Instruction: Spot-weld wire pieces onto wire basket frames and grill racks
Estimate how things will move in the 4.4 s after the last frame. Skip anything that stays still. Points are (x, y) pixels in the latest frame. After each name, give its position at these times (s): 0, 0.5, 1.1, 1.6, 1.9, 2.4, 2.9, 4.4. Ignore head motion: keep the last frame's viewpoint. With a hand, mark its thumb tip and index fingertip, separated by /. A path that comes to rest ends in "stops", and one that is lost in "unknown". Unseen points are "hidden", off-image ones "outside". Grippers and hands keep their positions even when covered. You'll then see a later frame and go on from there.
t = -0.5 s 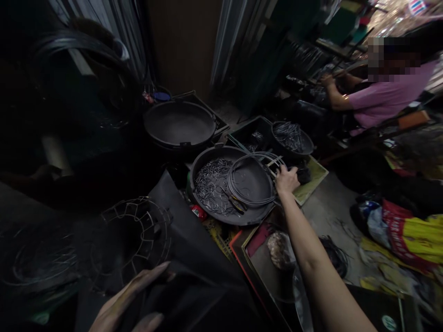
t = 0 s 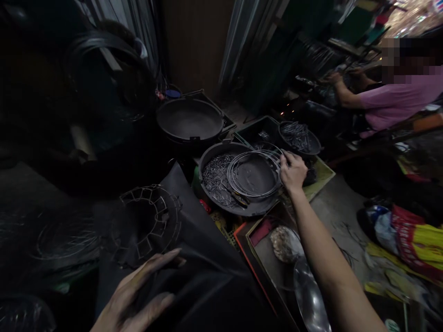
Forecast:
large wire ring: (258, 170) (181, 204) (146, 228) (145, 227) (143, 229) (142, 227) (143, 226) (145, 219)
right hand: (281, 156)/(280, 150) (206, 172)/(204, 160) (166, 197)/(167, 190) (167, 198)/(167, 194) (165, 201)/(167, 196) (165, 198)/(164, 193) (165, 198)/(163, 193) (175, 242)/(181, 203)

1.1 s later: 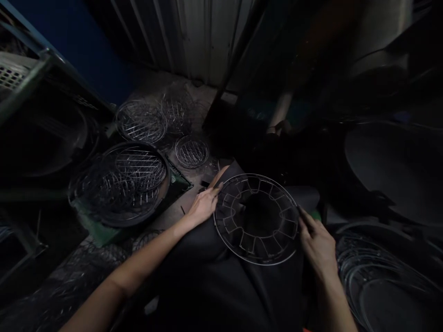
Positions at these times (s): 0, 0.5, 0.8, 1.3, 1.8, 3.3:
large wire ring: (257, 219) (254, 215) (252, 215) (257, 217) (259, 218) (261, 211)
right hand: (299, 219)/(297, 208) (294, 219)/(290, 209) (294, 221)/(290, 212) (303, 223)/(298, 212) (304, 223)/(299, 212) (265, 258)/(301, 238)

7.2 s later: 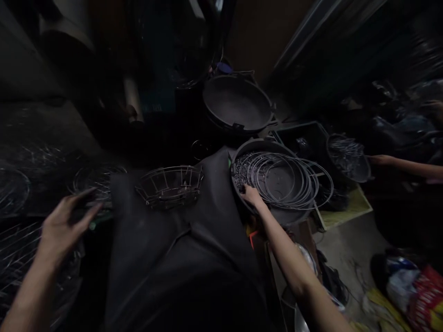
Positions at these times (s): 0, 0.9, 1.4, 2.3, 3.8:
round wire basket frame: (171, 186) (174, 186) (175, 183) (165, 169) (140, 134)
small bent wire piece: hidden (207, 186) (204, 176) (155, 159) (126, 127)
left hand: (98, 208)/(92, 192) (163, 201)/(152, 165) (156, 196)/(150, 177) (152, 181)/(143, 159) (128, 148)/(113, 125)
right hand: (238, 193)/(241, 189) (207, 184)/(211, 186) (203, 184)/(207, 186) (155, 165)/(160, 170) (129, 134)/(134, 139)

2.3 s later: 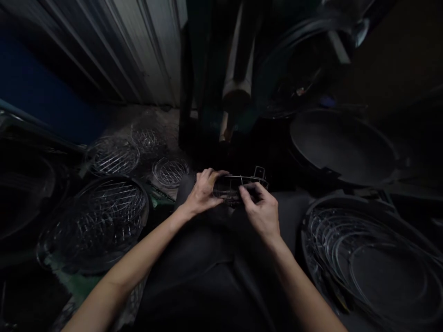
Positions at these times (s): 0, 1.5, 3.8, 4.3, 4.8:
round wire basket frame: (239, 190) (229, 151) (240, 183) (229, 192) (234, 188)
small bent wire piece: (242, 182) (228, 146) hidden hidden hidden
left hand: (225, 197)/(227, 175) (216, 160)/(215, 139) (224, 198)/(222, 170) (230, 214)/(229, 182) (222, 201)/(219, 175)
right hand: (241, 188)/(241, 193) (228, 153)/(229, 157) unknown

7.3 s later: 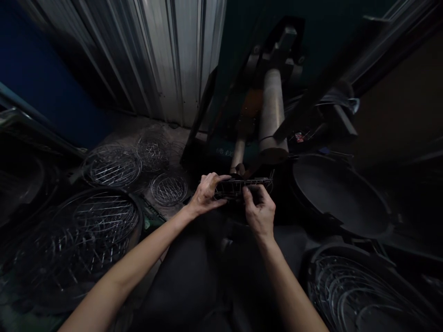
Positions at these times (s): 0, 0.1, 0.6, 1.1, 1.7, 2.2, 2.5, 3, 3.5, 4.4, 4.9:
round wire basket frame: (242, 189) (243, 188) (241, 186) (250, 223) (241, 230) (258, 245) (250, 251) (254, 239) (244, 198) (244, 185) (245, 201)
small bent wire piece: hidden hidden hidden hidden hidden hidden (291, 282) (259, 233) (247, 195) (246, 182) hidden
left hand: (225, 198)/(229, 177) (225, 197)/(229, 176) (226, 192)/(230, 173) (235, 226)/(245, 202) (218, 229)/(221, 203) (232, 237)/(242, 213) (232, 260)/(245, 217) (235, 242)/(242, 218) (230, 205)/(232, 187) (229, 192)/(232, 174) (231, 206)/(232, 185)
right hand: (245, 188)/(245, 192) (245, 186)/(245, 191) (244, 184)/(244, 188) (325, 294)/(327, 294) (313, 303)/(314, 303) (334, 304)/(329, 309) (291, 288)/(285, 291) (255, 238)/(252, 244) (245, 202)/(244, 206) (245, 189)/(242, 193) (319, 254)/(318, 249)

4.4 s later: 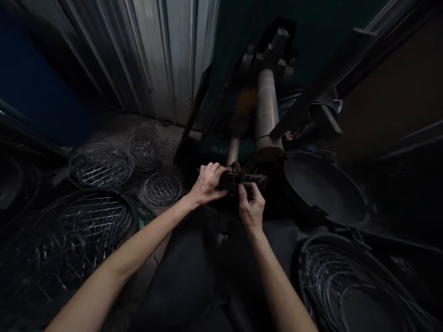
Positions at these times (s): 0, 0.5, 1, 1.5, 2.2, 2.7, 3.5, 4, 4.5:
round wire basket frame: (240, 182) (241, 197) (246, 236) (246, 227) (249, 206) (247, 196) (239, 184) (240, 198) (242, 233)
small bent wire piece: hidden hidden hidden (323, 286) (255, 198) (247, 190) (241, 179) hidden hidden
left hand: (226, 189)/(228, 172) (228, 203)/(228, 182) (226, 245)/(232, 200) (228, 231)/(233, 206) (231, 212)/(238, 190) (228, 202)/(232, 182) (223, 191)/(227, 173) (222, 202)/(227, 182) (224, 237)/(226, 196)
right hand: (241, 186)/(238, 190) (310, 244)/(308, 239) (298, 297)/(293, 289) (323, 294)/(322, 290) (254, 203)/(253, 207) (247, 195)/(245, 201) (241, 186)/(240, 189) (298, 235)/(294, 229) (297, 292)/(294, 290)

